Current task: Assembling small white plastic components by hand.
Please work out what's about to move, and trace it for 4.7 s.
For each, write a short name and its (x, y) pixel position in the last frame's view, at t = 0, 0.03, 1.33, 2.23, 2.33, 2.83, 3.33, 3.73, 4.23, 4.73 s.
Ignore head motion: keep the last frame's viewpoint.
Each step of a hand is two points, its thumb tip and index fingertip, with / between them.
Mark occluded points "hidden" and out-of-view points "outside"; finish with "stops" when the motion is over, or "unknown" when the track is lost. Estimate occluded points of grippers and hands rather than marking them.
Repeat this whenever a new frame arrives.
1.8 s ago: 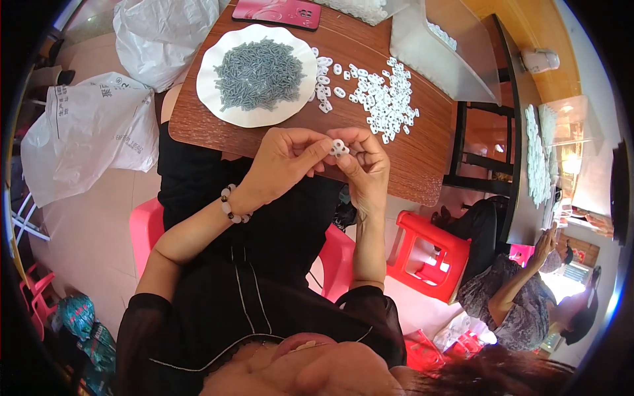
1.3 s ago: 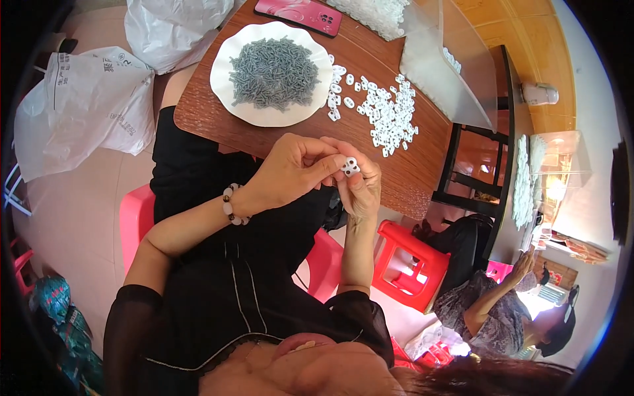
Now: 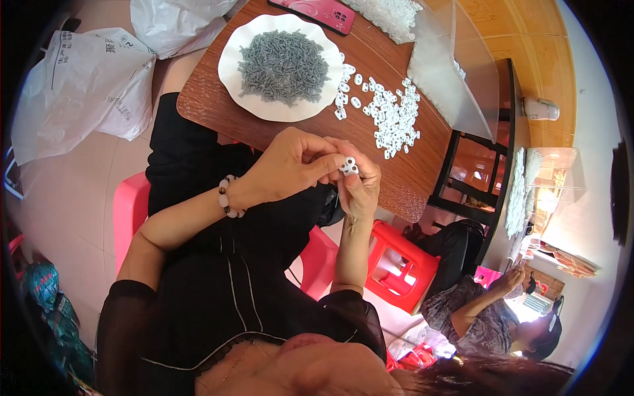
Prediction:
white plastic two-hole assembly: (349, 166) (349, 166) (350, 165) (348, 166) (348, 166) (353, 167) (352, 151) (353, 153) (352, 151) (339, 141)
left hand: (341, 162)/(342, 166) (342, 162)/(343, 167) (344, 160)/(340, 172) (341, 162)/(338, 173) (341, 162)/(337, 173) (344, 163)/(342, 175) (343, 148)/(346, 162) (347, 149)/(348, 162) (343, 148)/(347, 158) (329, 134)/(335, 147)
right hand: (354, 179)/(337, 144) (355, 180)/(337, 146) (355, 179)/(340, 145) (346, 179)/(336, 150) (346, 179)/(335, 150) (351, 174)/(339, 153) (369, 161)/(345, 132) (369, 157)/(343, 136) (372, 153)/(341, 137) (347, 146)/(333, 129)

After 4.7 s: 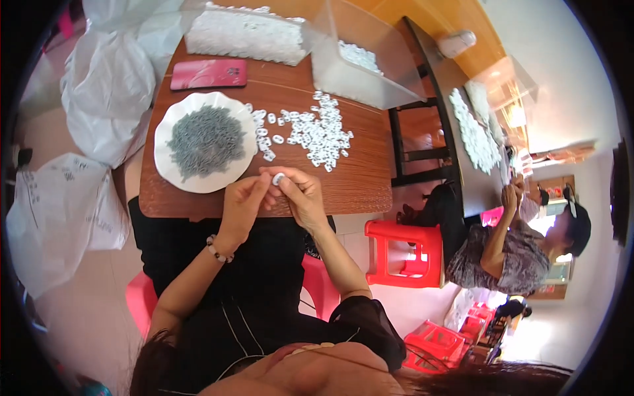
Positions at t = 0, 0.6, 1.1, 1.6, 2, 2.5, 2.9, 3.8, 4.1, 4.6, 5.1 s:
white plastic two-hole assembly: (278, 179) (395, 54) hidden hidden hidden hidden hidden hidden hidden hidden hidden
white plastic slotted insert: hidden hidden (294, 139) (293, 139) (294, 142) (301, 140) (300, 144) hidden hidden (270, 173) (271, 181)
left hand: (267, 178)/(278, 185) (268, 182)/(280, 183) (270, 184)/(282, 185) (270, 185)/(281, 187) (271, 185)/(282, 187) (268, 182)/(278, 186) (225, 148)/(229, 126) (203, 140)/(205, 129) (212, 139)/(208, 123) (253, 168)/(251, 151) (264, 180)/(263, 168)
right hand: (285, 180)/(269, 171) (397, 55)/(398, 46) (300, 137)/(299, 133) (295, 140)/(295, 134) (299, 143)/(299, 139) (304, 143)/(306, 136) (304, 148)/(305, 146) (291, 152)/(295, 149) (288, 150)/(289, 143) (269, 178)/(272, 167) (277, 184)/(275, 179)

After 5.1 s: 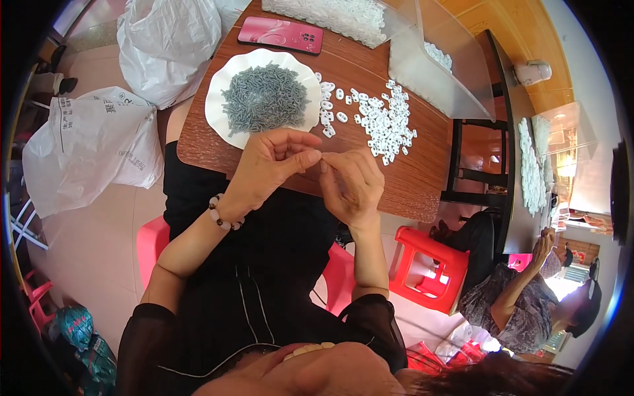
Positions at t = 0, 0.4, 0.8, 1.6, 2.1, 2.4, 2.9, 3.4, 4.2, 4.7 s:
left hand: (316, 155)/(318, 142) (314, 159)/(317, 161) (310, 154)/(313, 154) (311, 157)/(314, 156) (310, 156)/(313, 156) (312, 156)/(315, 157) (309, 157)/(313, 158) (301, 150)/(308, 155) (306, 155)/(310, 158) (323, 138)/(326, 126)
right hand: (329, 163)/(328, 157) (328, 166)/(328, 154) (328, 160)/(327, 151) (332, 158)/(328, 159) (330, 157)/(329, 162) (326, 158)/(327, 162) (322, 157)/(324, 161) (329, 156)/(328, 161) (324, 156)/(325, 161) (392, 151)/(385, 153)

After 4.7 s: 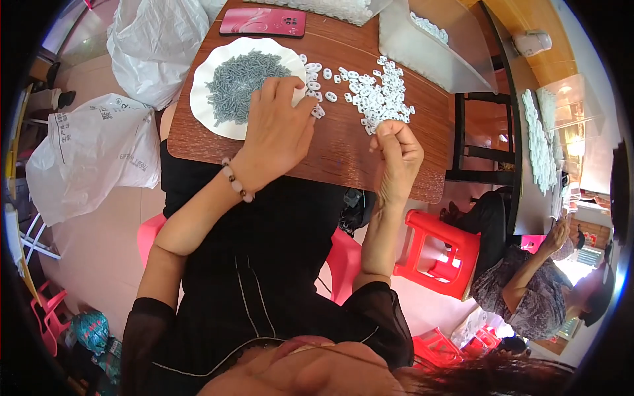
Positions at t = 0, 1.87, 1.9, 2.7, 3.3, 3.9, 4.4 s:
white plastic slotted insert: hidden (345, 131) (345, 132) (326, 138) (315, 143) stops
small grey pin: hidden (337, 129) (337, 129) (318, 136) (307, 141) (306, 140) hidden
white oval plastic cap: hidden (297, 125) (297, 125) (297, 135) (299, 135) stops
left hand: (310, 119)/(313, 106) (288, 130)/(295, 119) (288, 130)/(295, 119) (292, 136)/(302, 122) (292, 135)/(304, 131) (290, 138)/(302, 129) (293, 141)/(302, 131)
right hand: (383, 127)/(377, 130) (352, 132)/(348, 135) (352, 132)/(348, 135) (334, 136)/(330, 139) (322, 144)/(322, 146) (319, 143)/(323, 146) (316, 142)/(320, 147)

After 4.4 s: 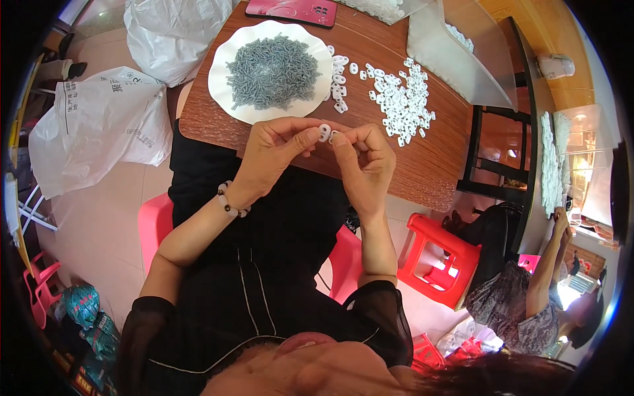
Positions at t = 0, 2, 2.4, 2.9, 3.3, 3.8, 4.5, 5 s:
white plastic slotted insert: (334, 137) (331, 157) (332, 158) (334, 155) (337, 157) (340, 149) (343, 134) (362, 126)
white oval plastic cap: (324, 133) (330, 149) (330, 149) (333, 150) (336, 151) (340, 147) (343, 133) (362, 125)
left hand: (316, 134)/(325, 125) (321, 149)/(327, 156) (320, 148)/(324, 165) (323, 153)/(327, 164) (326, 154)/(330, 164) (329, 147)/(333, 160) (329, 124)/(337, 139) (350, 117)/(353, 139)
right hand: (340, 138)/(342, 143) (321, 169)/(315, 130) (325, 170)/(317, 137) (324, 168)/(317, 140) (328, 169)/(320, 140) (333, 159)/(322, 135) (353, 144)/(332, 114) (371, 133)/(359, 105)

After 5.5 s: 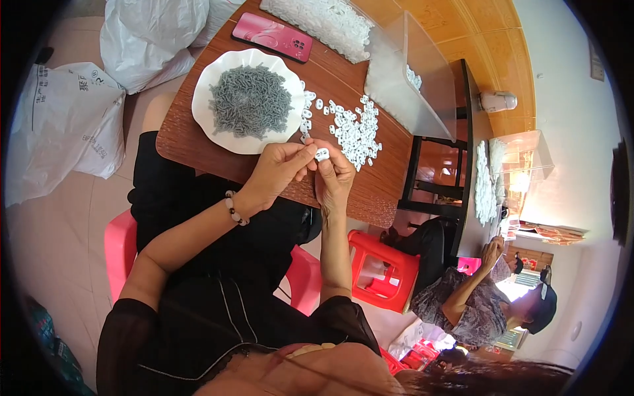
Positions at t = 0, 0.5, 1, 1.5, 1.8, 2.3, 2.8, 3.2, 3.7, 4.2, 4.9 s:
white plastic slotted insert: (322, 154) (448, 103) hidden hidden hidden hidden hidden hidden hidden hidden hidden
white oval plastic cap: (322, 154) (448, 103) hidden hidden hidden hidden hidden hidden hidden hidden hidden
white oval plastic piece: (319, 104) (319, 104) (319, 104) (319, 104) (319, 104) (320, 107) (324, 115) (331, 129) (320, 161) (314, 162) (312, 170)
left hand: (311, 150)/(315, 168) (307, 167)/(314, 175) (308, 175)/(314, 179) (307, 172)/(314, 179) (308, 172)/(314, 179) (307, 173)/(314, 180) (309, 173)/(314, 180) (307, 169)/(314, 173) (310, 162)/(317, 154) (303, 160)/(309, 155) (306, 167)/(311, 166)
right hand: (326, 161)/(317, 143) (445, 103)/(448, 97) (365, 112)/(365, 110) (344, 111)/(343, 106) (341, 120)/(340, 113) (326, 112)/(326, 102) (333, 119)/(328, 111) (338, 134)/(332, 126) (325, 167)/(322, 157) (319, 171)/(321, 159) (466, 215)/(474, 215)

